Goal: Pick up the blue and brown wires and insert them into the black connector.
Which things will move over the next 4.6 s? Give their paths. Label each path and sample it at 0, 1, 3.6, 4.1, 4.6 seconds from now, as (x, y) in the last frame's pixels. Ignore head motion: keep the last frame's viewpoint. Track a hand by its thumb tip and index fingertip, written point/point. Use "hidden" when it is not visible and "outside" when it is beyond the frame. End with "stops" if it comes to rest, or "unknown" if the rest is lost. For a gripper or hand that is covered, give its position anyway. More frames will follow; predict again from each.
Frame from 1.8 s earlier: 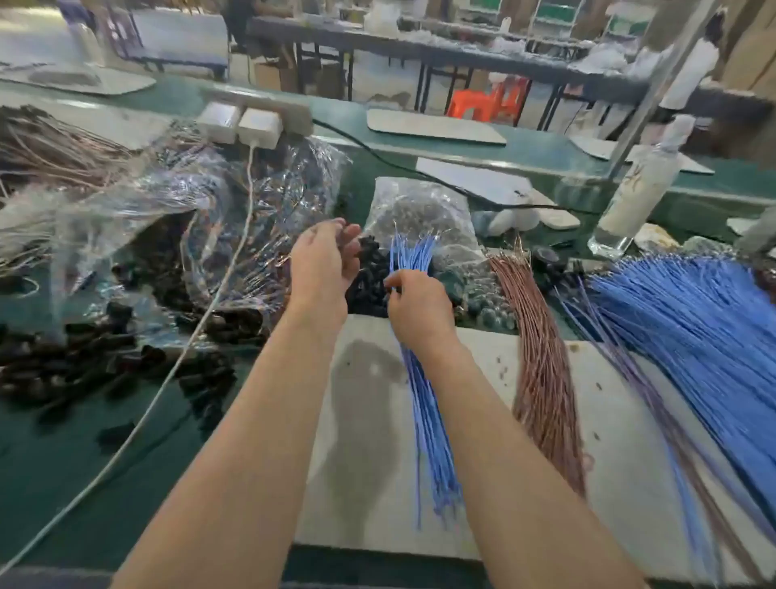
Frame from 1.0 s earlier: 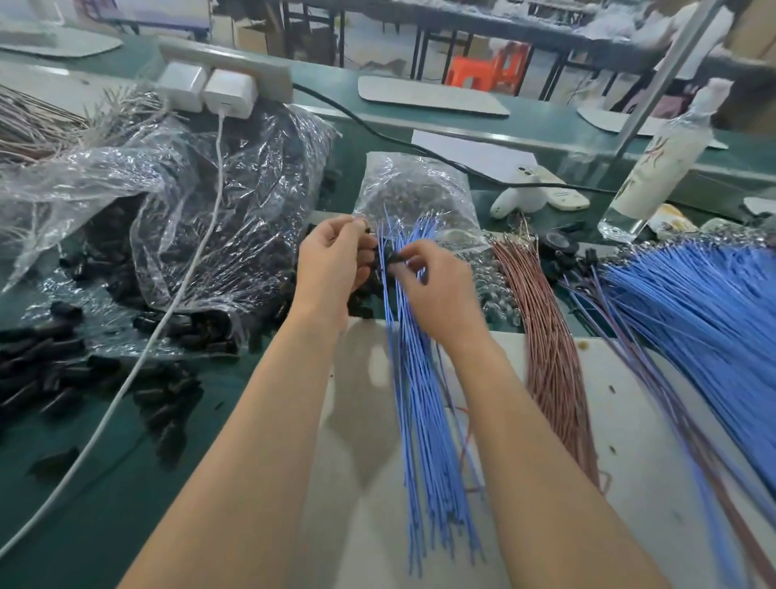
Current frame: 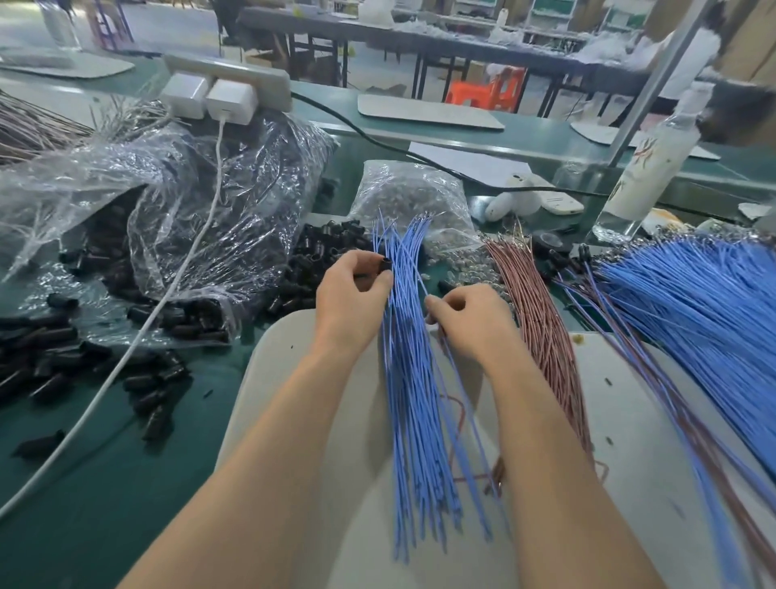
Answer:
small black connector: (384, 264) (418, 271) (410, 256) stops
single blue wire: (460, 389) (507, 251) (372, 439) (379, 439) (378, 437)
left hand: (386, 269)/(386, 259) (421, 282)/(420, 270) (403, 273)/(407, 262) (415, 257)/(417, 260) (424, 265)/(415, 265)
right hand: (427, 295)/(429, 323) (484, 263)/(484, 259) unknown

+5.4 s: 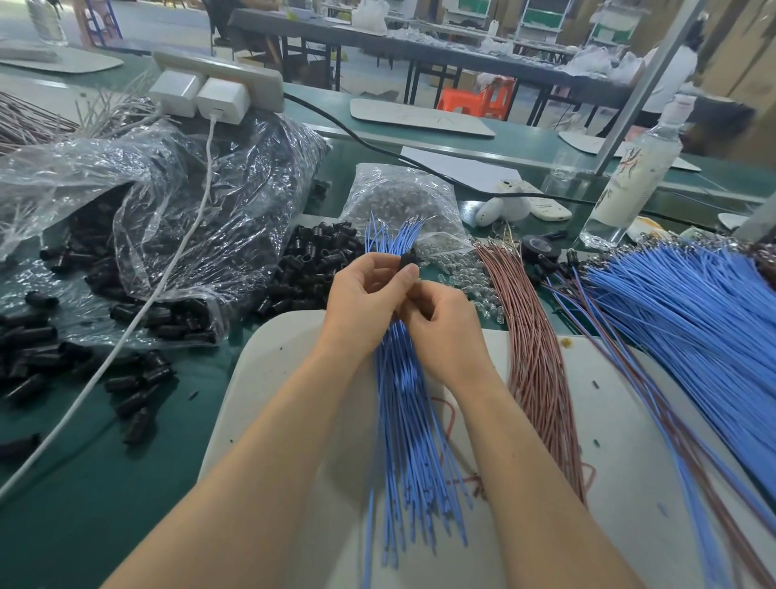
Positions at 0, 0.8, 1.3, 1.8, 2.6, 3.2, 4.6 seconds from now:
small black connector: (409, 260) (413, 262) (397, 255) (395, 260) (410, 266) (388, 256) (411, 279)
single blue wire: (375, 437) (382, 434) (384, 436) (392, 438) (409, 434) (417, 435) (358, 436)
left hand: (415, 268)/(410, 266) (417, 272)/(414, 265) (404, 263)/(399, 258) (395, 263)/(404, 269) (414, 274)/(413, 268) (390, 260)/(396, 261) (409, 272)/(420, 277)
right hand: (390, 292)/(394, 309) (392, 290)/(392, 304) (385, 292)/(381, 302) (386, 291)/(388, 310) (403, 284)/(403, 302) (388, 289)/(388, 307) (477, 256)/(473, 258)

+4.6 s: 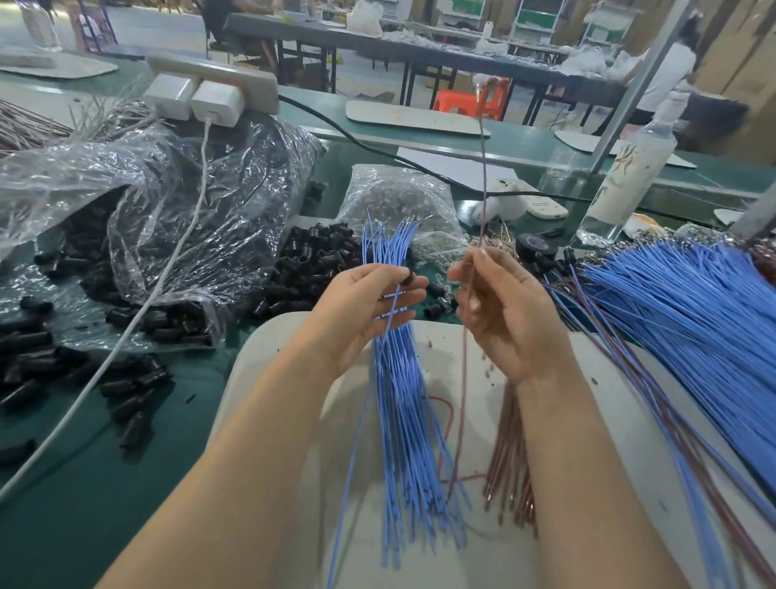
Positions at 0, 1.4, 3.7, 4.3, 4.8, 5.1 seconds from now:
small black connector: (407, 278) (415, 296) (411, 256) (401, 257) (386, 261) (385, 262)
single blue wire: (356, 437) (336, 454) (344, 448) (333, 445) (309, 517) (303, 534)
single brown wire: (470, 279) (550, 241) (368, 447) (369, 444) (359, 443) (353, 432)
left hand: (405, 272)/(417, 276) (417, 304)/(422, 296) (410, 265)/(411, 260) (397, 260)/(402, 260) (386, 272)/(395, 255) (384, 273)/(395, 256)
right hand: (474, 254)/(470, 256) (533, 244)/(519, 247) (387, 303)/(382, 318) (386, 303)/(382, 318) (439, 275)/(424, 260) (419, 275)/(421, 267)

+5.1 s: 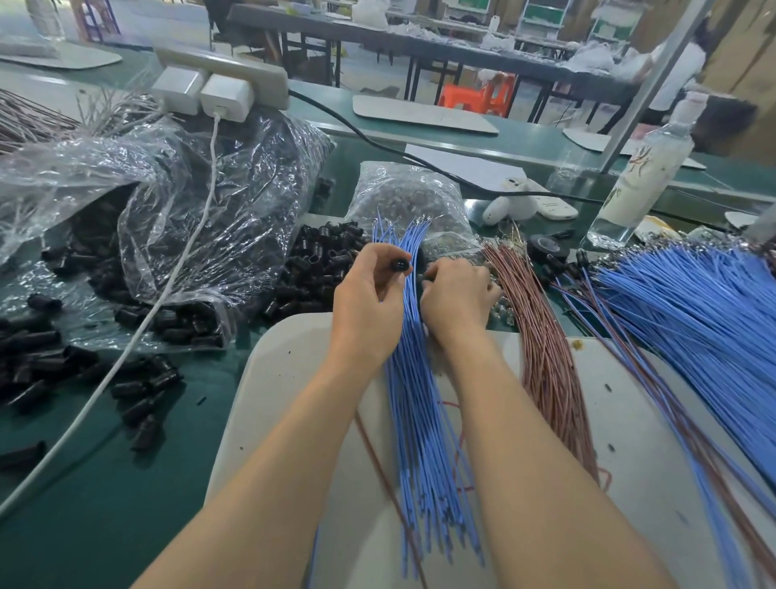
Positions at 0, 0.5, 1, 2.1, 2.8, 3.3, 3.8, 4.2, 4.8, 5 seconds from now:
small black connector: (399, 265) (414, 264) (419, 267) (400, 268) (412, 280) (409, 280) (410, 283) (421, 292) stops
single brown wire: (365, 437) (357, 450) (341, 469) (352, 454) (354, 465) (353, 464) (354, 467) (340, 474) (329, 481) (330, 486)
small metal piece: hidden hidden hidden hidden (436, 269) (437, 271) (423, 281) (435, 289) (450, 278) hidden
left hand: (397, 276)/(409, 259) (409, 273)/(423, 257) (413, 271)/(419, 261) (404, 281)/(407, 264) (403, 292)/(418, 278) (398, 290)/(415, 278) (392, 296)/(417, 284) (419, 298)/(427, 290) (417, 288)/(417, 277) (420, 290)/(416, 272)
right hand: (430, 277)/(431, 269) (499, 295)/(495, 283) (467, 301)/(457, 278) (441, 264)/(442, 255) (438, 270)/(438, 268) (444, 275)/(437, 261) (435, 284)/(426, 274) (442, 287)/(436, 276) (457, 276)/(455, 276) (445, 283)/(430, 278)

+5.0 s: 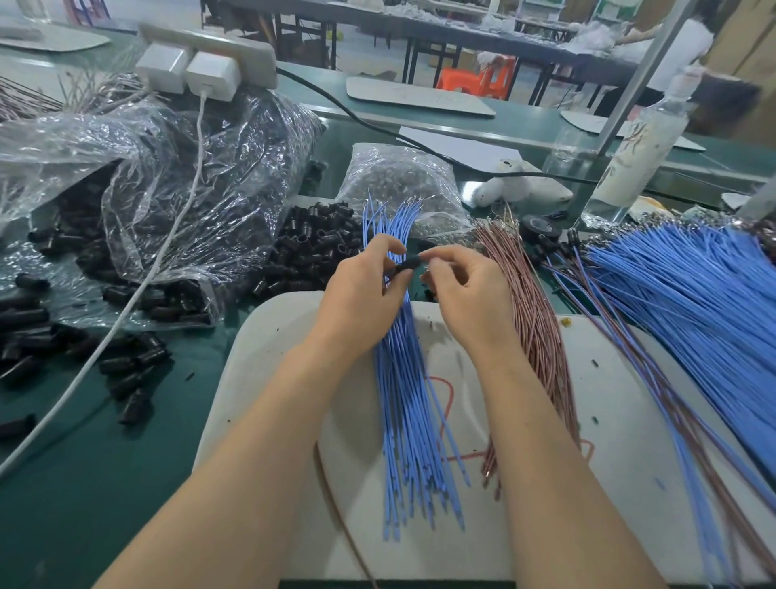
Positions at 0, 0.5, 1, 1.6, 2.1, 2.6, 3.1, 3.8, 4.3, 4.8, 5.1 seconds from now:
small black connector: (406, 264) (407, 273) (401, 260) (391, 256) (394, 268) (416, 276) (419, 278) (413, 276) (427, 265) (423, 265) (440, 260)
single blue wire: hidden hidden hidden hidden (298, 334) hidden hidden hidden (328, 378) (314, 446) (313, 450)
single brown wire: (319, 459) (321, 483) (319, 460) (328, 445) (324, 465) (298, 489) (293, 516) (291, 536) (322, 435) stops
left hand: (408, 267)/(404, 250) (407, 271)/(402, 271) (392, 271)/(397, 272) (383, 264)/(388, 266) (379, 261)/(376, 268) (410, 281)/(410, 271) (412, 281)/(415, 274) (422, 280)/(417, 272) (428, 268)/(424, 278) (434, 272)/(429, 277) (442, 266)/(443, 272)
right hand: (432, 259)/(418, 255) (417, 251)/(422, 258) (428, 245)/(416, 246) (418, 248)/(410, 237) (416, 258)/(409, 254) (433, 264)/(424, 261) (431, 272)/(420, 269) (426, 266)/(420, 269) (433, 248)/(431, 272) (431, 248)/(421, 260) (445, 237)/(431, 255)

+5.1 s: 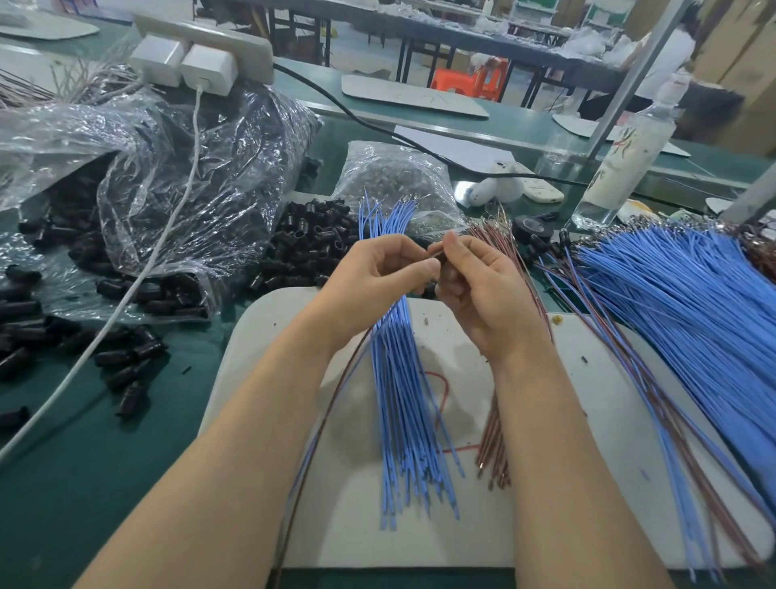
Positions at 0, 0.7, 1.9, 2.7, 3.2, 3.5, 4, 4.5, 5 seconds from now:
small black connector: (436, 257) (392, 248) (390, 254) (401, 258) (399, 256) (400, 251) (394, 259) (386, 254) (383, 257)
single brown wire: (318, 431) (316, 432) (334, 435) (321, 454) (311, 467) (310, 457) (311, 466) (313, 459) (316, 457)
small metal piece: hidden hidden hidden hidden hidden hidden hidden (416, 240) (397, 255)
left hand: (438, 263)/(439, 269) (398, 255)/(401, 250) (387, 264)/(399, 248) (392, 265)/(408, 250) (390, 263)/(405, 249) (387, 262)/(406, 247) (377, 265)/(391, 262) (382, 256)/(384, 259) (375, 256)/(381, 257)
right hand: (441, 235)/(428, 253) (468, 267)/(462, 249) (454, 257)/(462, 244) (421, 249)/(417, 249) (440, 236)/(440, 243) (407, 253)/(407, 246) (387, 263)/(397, 255) (423, 245)/(418, 230) (408, 253)/(402, 246)

